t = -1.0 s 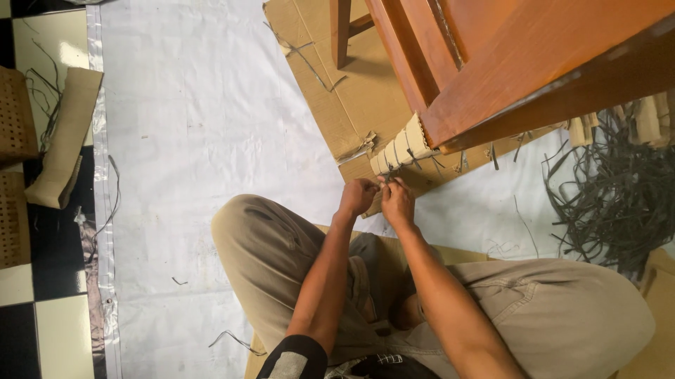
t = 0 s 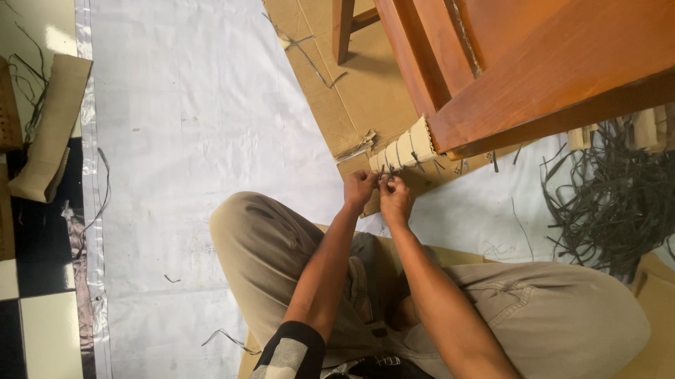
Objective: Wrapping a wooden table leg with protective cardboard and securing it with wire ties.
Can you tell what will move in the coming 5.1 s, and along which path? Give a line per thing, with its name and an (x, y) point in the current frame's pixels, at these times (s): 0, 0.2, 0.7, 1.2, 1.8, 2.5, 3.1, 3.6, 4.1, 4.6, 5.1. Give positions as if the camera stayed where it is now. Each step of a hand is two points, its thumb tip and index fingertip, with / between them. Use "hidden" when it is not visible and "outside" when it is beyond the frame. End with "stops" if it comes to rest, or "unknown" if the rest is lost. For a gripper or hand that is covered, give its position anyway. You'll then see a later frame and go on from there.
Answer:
left hand: (376, 172)/(376, 179) (376, 173)/(376, 180) (377, 174)/(377, 180) (377, 181)/(378, 176) (373, 176)/(376, 172) (373, 164)/(375, 161) (366, 171)/(371, 163) (384, 204)/(385, 202) (378, 180)/(383, 169) (414, 70)/(407, 50) (398, 39)/(386, 44)
right hand: (379, 182)/(384, 182) (382, 179)/(387, 180) (383, 182)/(381, 179) (382, 183)/(381, 179) (379, 177)/(383, 177) (386, 188)/(386, 187) (392, 196)/(392, 196) (401, 204)/(399, 201) (495, 157)/(510, 150) (571, 140)/(603, 143) (543, 154)/(597, 146)

